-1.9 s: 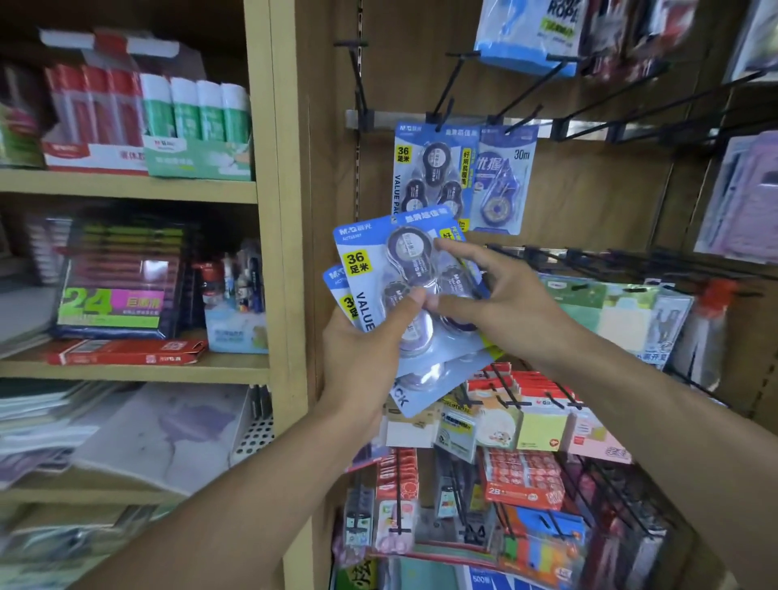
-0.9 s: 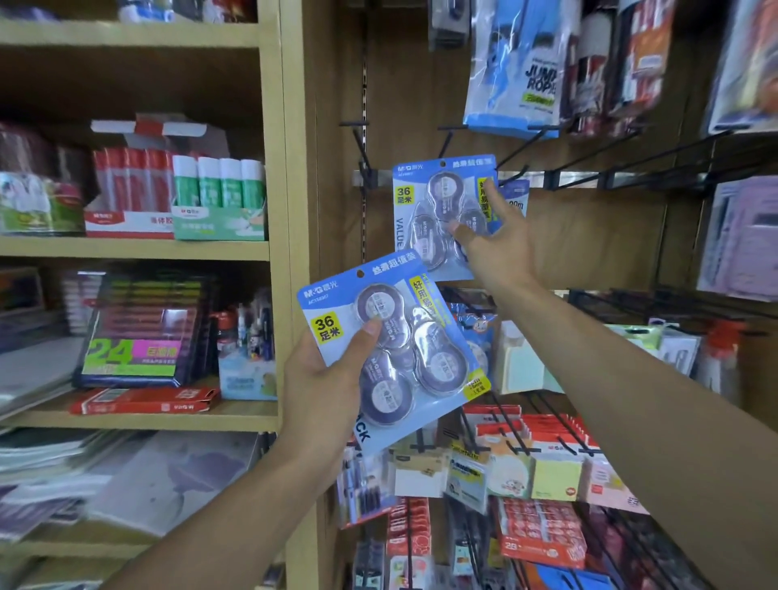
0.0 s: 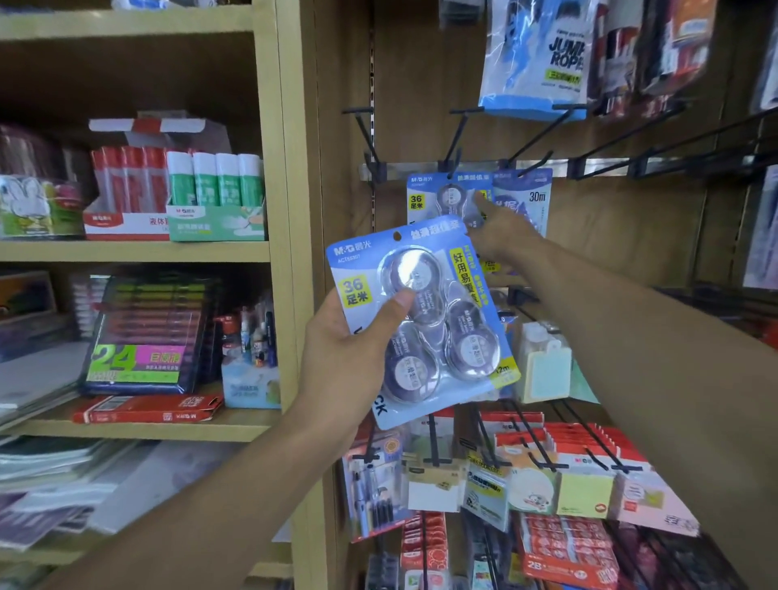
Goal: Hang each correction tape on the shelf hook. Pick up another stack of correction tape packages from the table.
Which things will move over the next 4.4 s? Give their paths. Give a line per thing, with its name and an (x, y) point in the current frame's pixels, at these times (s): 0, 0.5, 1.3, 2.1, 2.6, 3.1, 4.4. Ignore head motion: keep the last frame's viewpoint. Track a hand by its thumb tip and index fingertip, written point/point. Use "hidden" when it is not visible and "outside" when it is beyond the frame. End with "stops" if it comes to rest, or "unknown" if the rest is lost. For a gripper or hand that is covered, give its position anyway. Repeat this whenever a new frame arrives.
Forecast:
blue correction tape value pack: (425, 320) (444, 314) (471, 232) (460, 219) (447, 222) (447, 234) hidden
left hand: (403, 295)/(400, 279) (429, 291)/(422, 278) (473, 249)/(424, 205) (468, 256)/(432, 214) (458, 320)/(443, 281) (448, 365)/(450, 324) outside
right hand: (457, 223)/(479, 190) (478, 221)/(485, 203) (492, 281)/(520, 211) (469, 251)/(496, 197) (452, 253)/(481, 203) (458, 269)/(455, 238) outside

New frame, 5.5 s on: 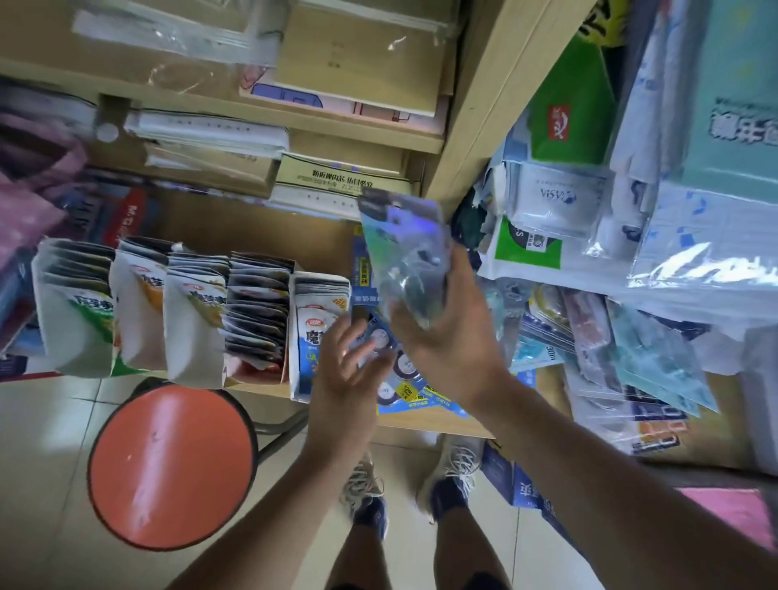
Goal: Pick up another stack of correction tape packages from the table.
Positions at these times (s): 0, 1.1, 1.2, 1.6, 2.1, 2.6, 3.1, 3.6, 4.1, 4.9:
holographic correction tape pack: (407, 258) (380, 390) (376, 391) (383, 378) (399, 349) (390, 331) hidden hidden hidden hidden
holographic correction tape pack: hidden (481, 301) (480, 304) (481, 318) (463, 376) (442, 367) (403, 355) hidden hidden hidden
holographic correction tape pack: hidden (421, 309) (420, 309) (545, 338) (541, 387) (600, 319) (475, 375) (415, 402) (340, 408) (341, 402)
left hand: (395, 346)/(362, 316) (382, 370)/(370, 359) (378, 369)/(368, 358) (391, 350)/(374, 347) (436, 372)/(423, 345) (425, 371)/(423, 343) (423, 393)/(427, 357) (383, 379)/(420, 380) (350, 411)/(341, 378) (350, 405)/(341, 370)
right hand: (398, 303)/(415, 256) (445, 342)/(419, 294) (448, 342)/(427, 312) (523, 310)/(520, 303) (510, 345)/(506, 340) (621, 309)/(627, 287) (467, 402)/(531, 320) (405, 447)/(412, 388) (433, 321)/(454, 359) (417, 279)/(436, 318)

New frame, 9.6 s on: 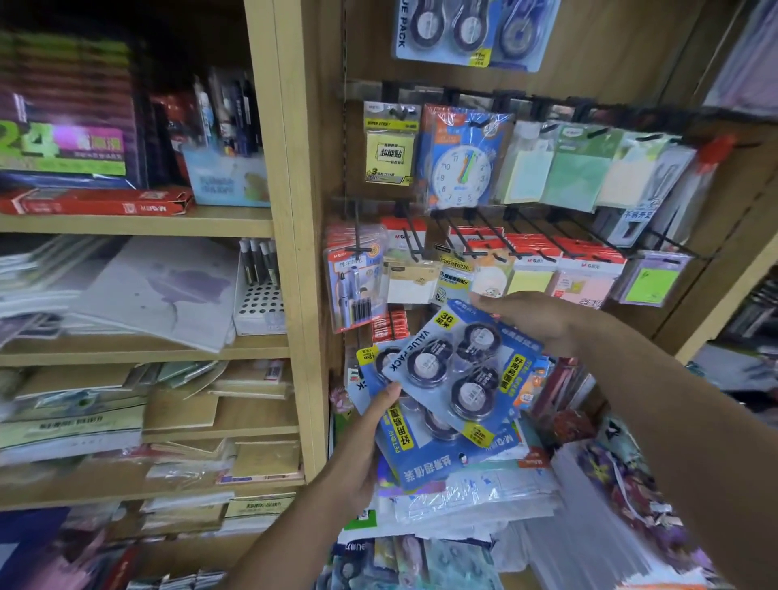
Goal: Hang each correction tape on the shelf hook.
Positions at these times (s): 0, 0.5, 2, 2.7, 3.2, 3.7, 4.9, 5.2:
blue correction tape value pack: (464, 371) (455, 326) outside outside outside outside outside outside
blue correction tape value pack: (419, 440) (419, 407) (500, 36) (481, 36) outside (462, 18) (486, 65) (534, 26)
blue correction tape value pack: hidden hidden (463, 119) (455, 115) (433, 79) (430, 102) (450, 139) (457, 126)
left hand: (398, 387)/(416, 384) (393, 356)/(414, 356) outside/(499, 4) outside/(492, 19) outside outside/(466, 9) (435, 56)/(465, 74) (433, 89)/(470, 101)
right hand: (468, 301)/(470, 322) (488, 304)/(487, 288) outside outside outside outside (547, 34)/(559, 41) outside

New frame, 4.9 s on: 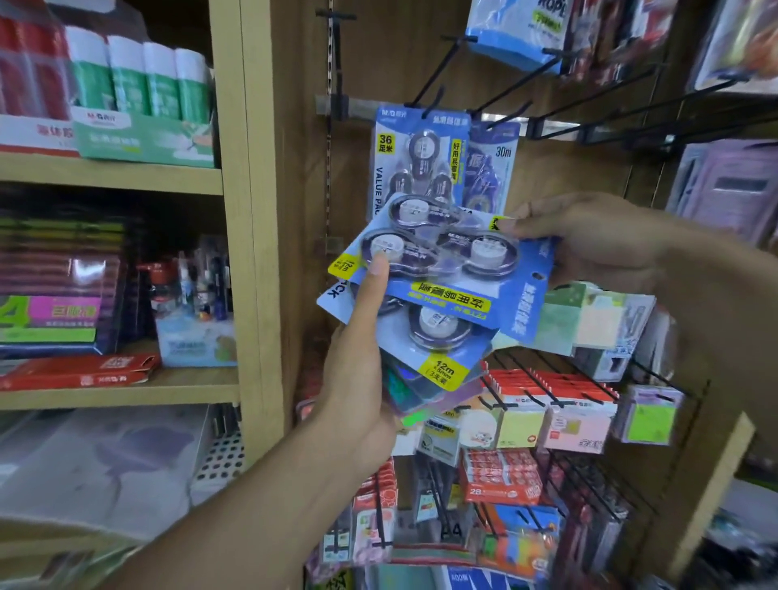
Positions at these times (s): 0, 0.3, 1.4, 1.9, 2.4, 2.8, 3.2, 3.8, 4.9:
blue correction tape value pack: (444, 262) (484, 227) (416, 260) (459, 159) (434, 168) (418, 169) (424, 160) (424, 160) hidden
blue correction tape value pack: (413, 331) (418, 321) (438, 340) (449, 325) (468, 288) (429, 283) (389, 270) (408, 278) (437, 158)
left hand: (392, 267)/(425, 269) (392, 290)/(429, 298) (395, 272)/(412, 274) (391, 281)/(429, 274) (352, 243)/(428, 252) (377, 254)/(432, 258) (344, 260)/(392, 262) (377, 251)/(377, 271) (407, 271)/(396, 280)
right hand: (497, 231)/(508, 240) (516, 180)/(503, 185) (484, 217)/(473, 252) (498, 115)/(489, 122) (478, 125)/(474, 129) (447, 141)/(461, 160) (509, 124)/(503, 148) (461, 249)/(438, 243) (480, 130)/(464, 134)

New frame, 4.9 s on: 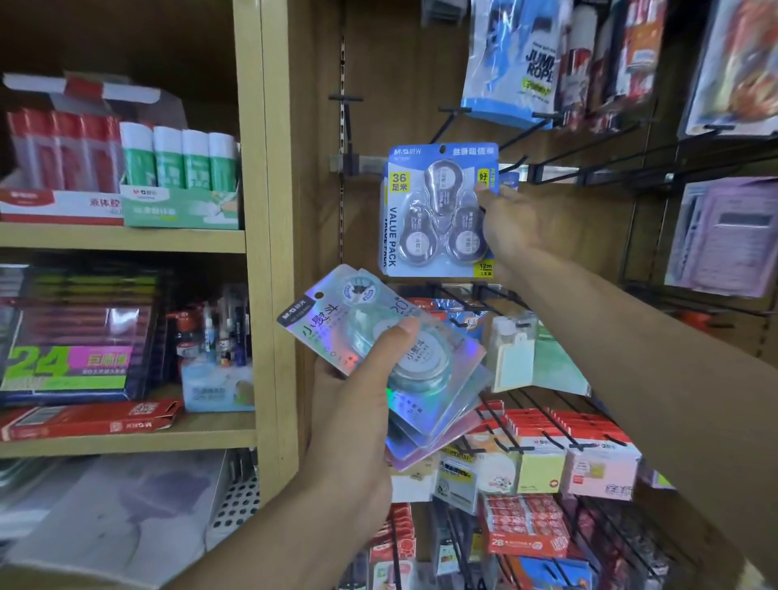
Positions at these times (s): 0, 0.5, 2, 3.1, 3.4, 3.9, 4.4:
holographic correction tape pack: hidden hidden (342, 356) (293, 350) (304, 351) (290, 340) (288, 326)
holographic correction tape pack: (389, 348) (364, 348) (361, 198) (352, 207) (355, 207) (351, 204) (352, 199)
left hand: (412, 324)/(403, 330) (396, 327)/(389, 327) (345, 322)/(322, 305) (296, 318)/(283, 298) (305, 319)/(292, 302) (291, 313)/(282, 288) (290, 300)/(281, 281)
right hand: (479, 185)/(464, 189) (458, 193)/(464, 214) (360, 173)/(375, 192) (357, 186)/(393, 174) (329, 225)/(371, 178) (329, 225)/(343, 172) (335, 222)/(339, 205)

